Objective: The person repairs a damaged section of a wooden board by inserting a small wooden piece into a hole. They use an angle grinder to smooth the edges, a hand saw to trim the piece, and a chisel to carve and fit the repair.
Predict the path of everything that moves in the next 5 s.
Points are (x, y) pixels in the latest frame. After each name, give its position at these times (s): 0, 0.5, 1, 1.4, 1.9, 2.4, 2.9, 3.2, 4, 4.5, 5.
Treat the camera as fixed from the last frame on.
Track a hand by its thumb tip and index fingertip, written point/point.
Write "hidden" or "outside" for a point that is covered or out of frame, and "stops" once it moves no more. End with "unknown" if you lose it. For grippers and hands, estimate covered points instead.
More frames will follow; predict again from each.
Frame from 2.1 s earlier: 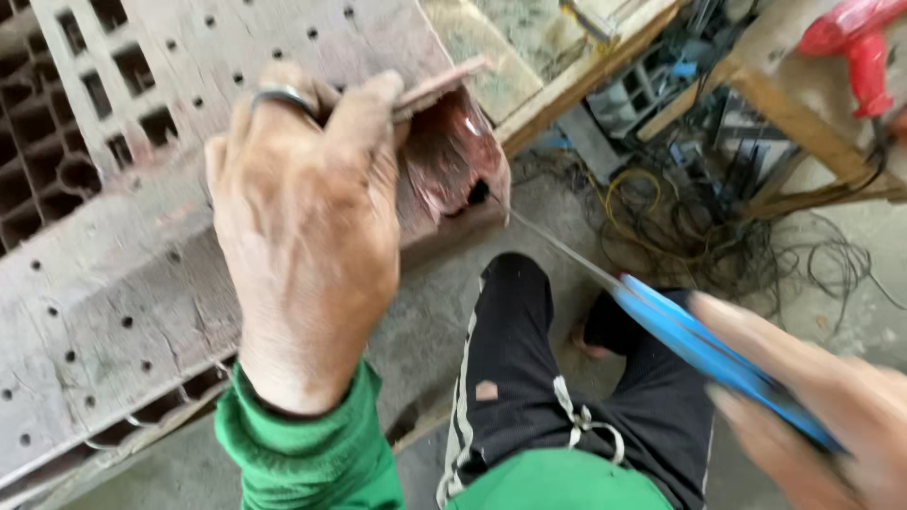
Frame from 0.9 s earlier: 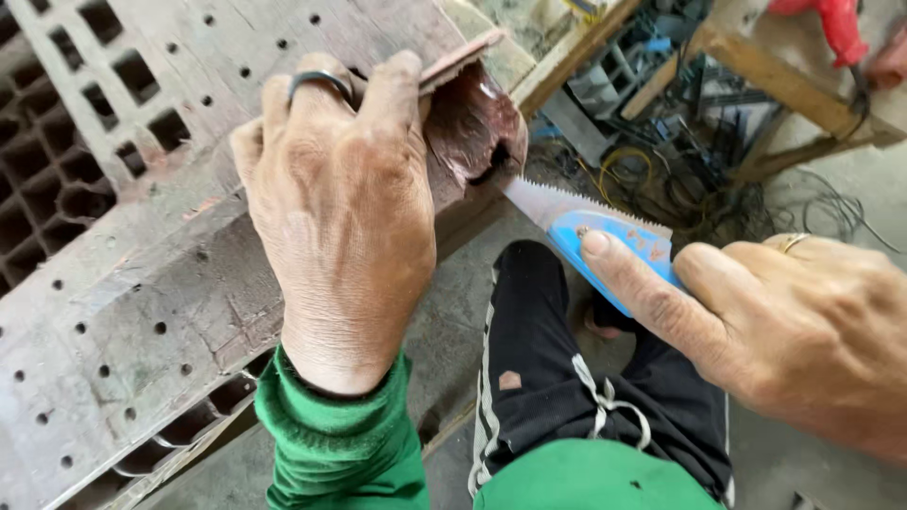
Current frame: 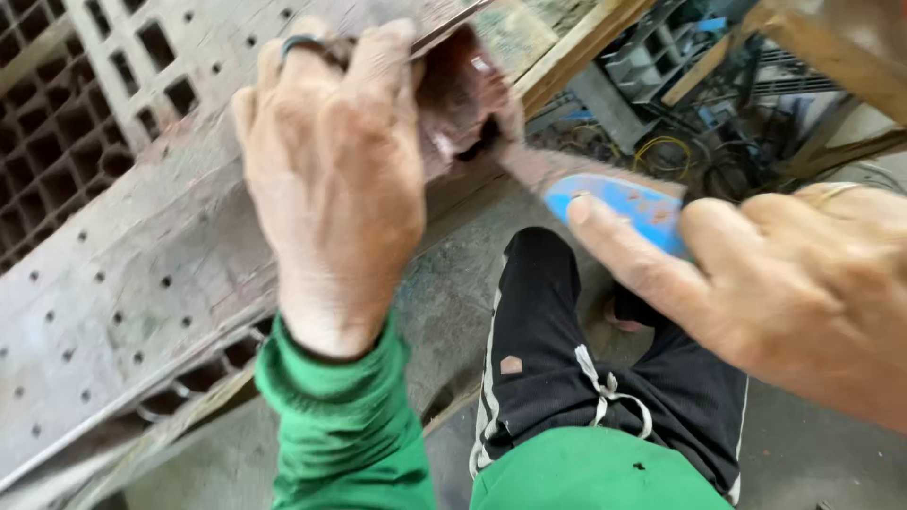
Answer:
blue-handled hand saw: (616, 205) (679, 315) (577, 242) (554, 245) (568, 291) (563, 262) (557, 246) (553, 256) (584, 306) (603, 308) (610, 329)
long reddish-brown strip: (428, 40) (416, 12) (407, 35) (406, 26) (392, 29) (416, 16) (423, 6) (424, 21) (470, 55) (412, 25) (381, 36)
left hand: (397, 51)/(386, 3) (382, 59)/(375, 2) (383, 65)/(368, 20) (380, 78)/(370, 35) (370, 49)/(365, 3) (381, 48)/(375, 20) (395, 81)/(384, 68) (404, 61)/(396, 35) (440, 94)/(431, 76) (389, 74)/(376, 54) (374, 74)/(342, 27)
right hand: (701, 285)/(605, 230) (724, 410)/(725, 315) (640, 325)/(612, 238) (596, 320)/(569, 237) (611, 332)/(566, 255) (609, 327)/(567, 246) (607, 334)/(560, 253) (613, 348)/(567, 272) (618, 369)/(577, 274) (676, 396)/(635, 340) (644, 435)/(676, 354)

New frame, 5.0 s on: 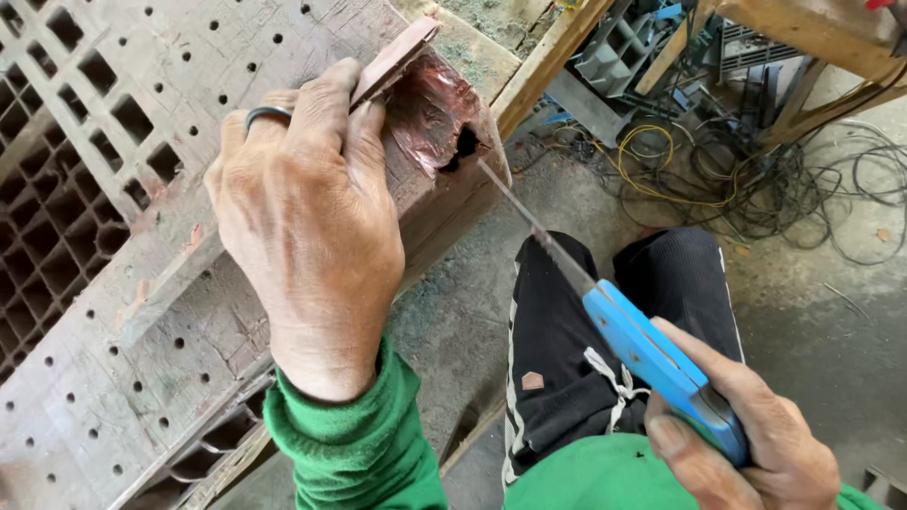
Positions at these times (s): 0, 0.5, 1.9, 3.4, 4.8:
blue-handled hand saw: (621, 320) (600, 334) (559, 288) (689, 303) (590, 85)
long reddish-brown strip: (374, 79) (397, 85) (412, 50) (462, 293) (517, 237)
left hand: (371, 112)/(339, 76) (394, 120)/(360, 74) (388, 100)/(375, 77) (465, 281)/(506, 219) (487, 337)/(490, 250)
right hand: (670, 419)/(688, 335) (647, 440)/(659, 338) (588, 400)/(600, 294) (708, 329)/(693, 301) (520, 226)/(557, 179)

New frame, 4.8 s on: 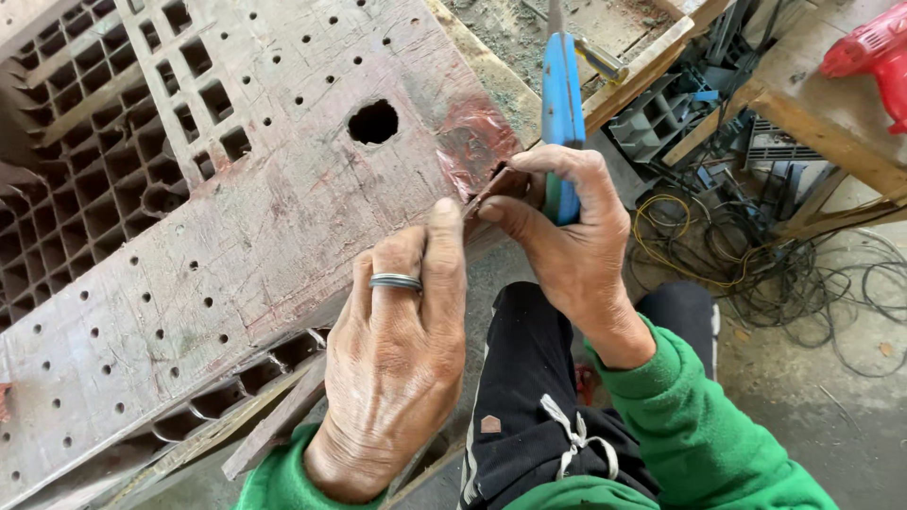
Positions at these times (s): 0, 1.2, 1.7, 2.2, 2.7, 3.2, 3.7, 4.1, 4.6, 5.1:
blue-handled hand saw: (561, 99) (545, 118) (546, 133) (559, 137) (562, 137) (560, 131) (625, 416) (647, 453) (666, 435) (665, 420)
long reddish-brown strip: (475, 210) (463, 238) (477, 261) (475, 271) (472, 268) (466, 270) (527, 325) (563, 350) (611, 336) (625, 306)
left hand: (429, 290)/(440, 202) (394, 332)/(439, 244) (439, 355)/(457, 265) (475, 291)/(447, 277) (493, 262)/(459, 291) (489, 261)/(458, 296) (501, 325)/(486, 314) (551, 344)/(532, 353) (608, 342)/(583, 351) (612, 310)/(578, 325)
right hand: (485, 209)/(522, 173) (502, 229)/(528, 182) (507, 246)/(534, 212) (525, 239)/(550, 222) (521, 237)/(549, 218) (516, 234)/(542, 211) (649, 497)/(676, 431) outside/(688, 459) (687, 508)/(706, 449) (690, 487)/(719, 434)

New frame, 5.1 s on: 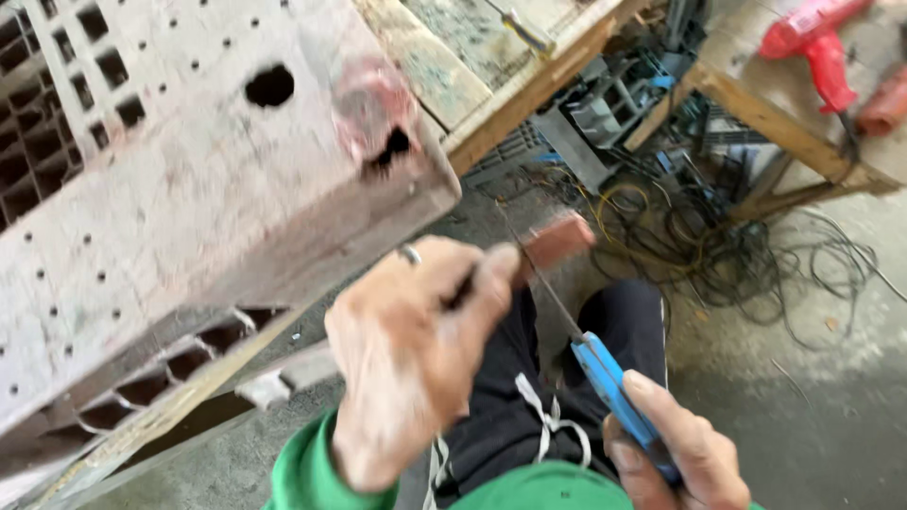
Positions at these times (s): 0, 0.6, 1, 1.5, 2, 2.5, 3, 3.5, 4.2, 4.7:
blue-handled hand saw: (598, 366) outside hidden hidden hidden hidden outside outside outside outside
long reddish-brown strip: (527, 255) outside outside outside outside outside outside outside outside outside
left hand: (511, 262)/(482, 281) outside outside outside outside outside outside outside outside outside

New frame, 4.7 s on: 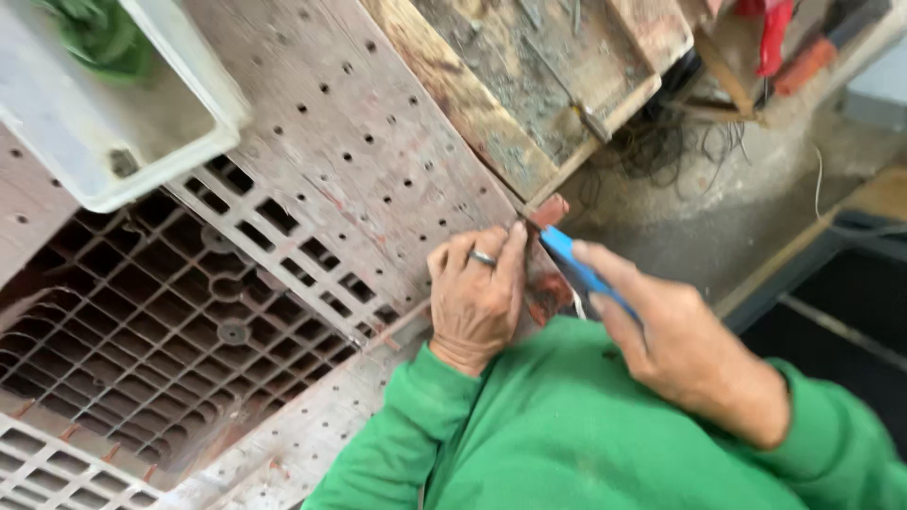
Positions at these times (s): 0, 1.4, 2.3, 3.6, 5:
blue-handled hand saw: (564, 255) (564, 265) (569, 269) (548, 270) (570, 277)
long reddish-brown strip: (530, 224) (518, 228) (514, 222) (498, 189) (496, 184)
left hand: (514, 261)/(513, 222) (513, 255)/(509, 220) (510, 245)/(507, 213) (551, 187)/(522, 197) (547, 180)/(529, 191)
right hand: (589, 308)/(577, 247) (589, 302)/(580, 245) (616, 335)/(606, 270) (621, 360)/(617, 287) (631, 364)/(624, 292)

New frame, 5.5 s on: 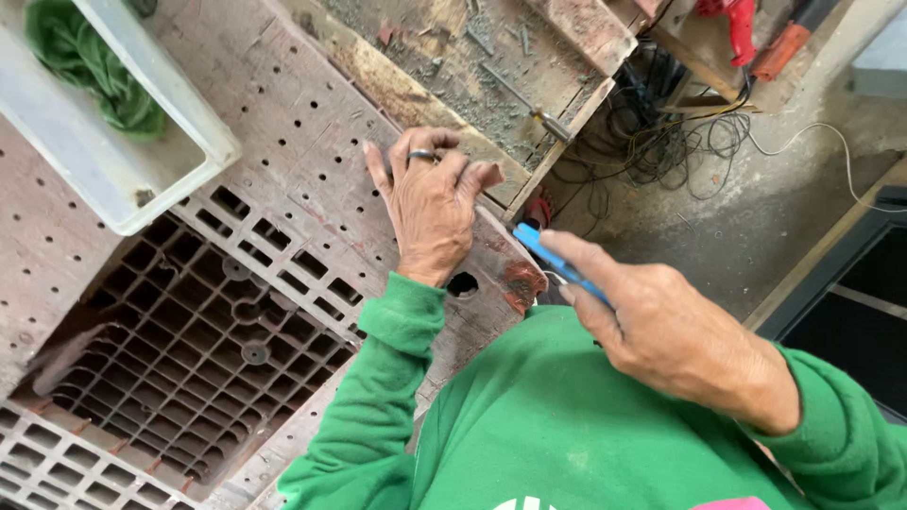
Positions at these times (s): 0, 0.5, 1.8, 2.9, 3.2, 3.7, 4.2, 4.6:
blue-handled hand saw: (539, 246) (501, 233) (540, 139) (498, 34) (498, 34) (498, 34) hidden hidden
long reddish-brown strip: (468, 181) (465, 191) (378, 127) (378, 127) (378, 127) (378, 127) (378, 127) hidden
small reddish-brown piece: hidden hidden (651, 229) (489, 318) (375, 345) (326, 363) (330, 359) (370, 353)
left hand: (492, 165)/(484, 176) (486, 170)/(472, 179) (623, 239)/(625, 212) (462, 323)/(466, 304) (373, 346)/(345, 337) (321, 345)/(303, 338) (341, 346)/(315, 339) (365, 349)/(351, 343)
right hand: (567, 288)/(547, 220) (503, 253)/(489, 195) (635, 151)/(604, 126) outside (537, 62)/(551, 33) (438, 185)/(455, 161) (393, 234)/(401, 218) (456, 246)/(460, 230)

